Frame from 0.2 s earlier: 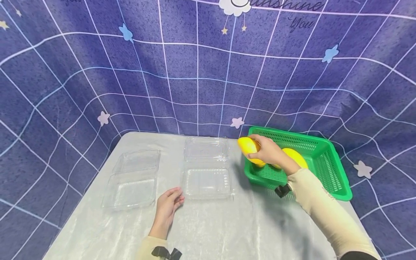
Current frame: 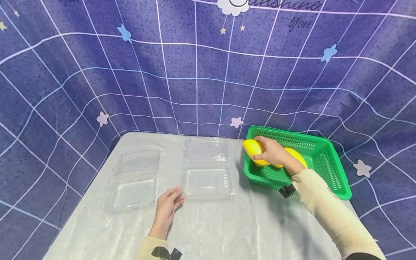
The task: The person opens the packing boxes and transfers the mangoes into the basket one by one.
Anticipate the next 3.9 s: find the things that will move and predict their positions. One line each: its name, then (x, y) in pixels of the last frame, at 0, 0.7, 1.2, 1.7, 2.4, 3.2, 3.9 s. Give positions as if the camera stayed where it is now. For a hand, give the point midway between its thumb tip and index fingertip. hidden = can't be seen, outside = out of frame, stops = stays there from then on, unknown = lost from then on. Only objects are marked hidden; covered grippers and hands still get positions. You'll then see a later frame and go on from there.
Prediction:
yellow mango: (256, 152) (263, 157) (264, 167) (266, 174) stops
right hand: (249, 147) (257, 157) (258, 165) (261, 171) (262, 173) (258, 169) (255, 156)

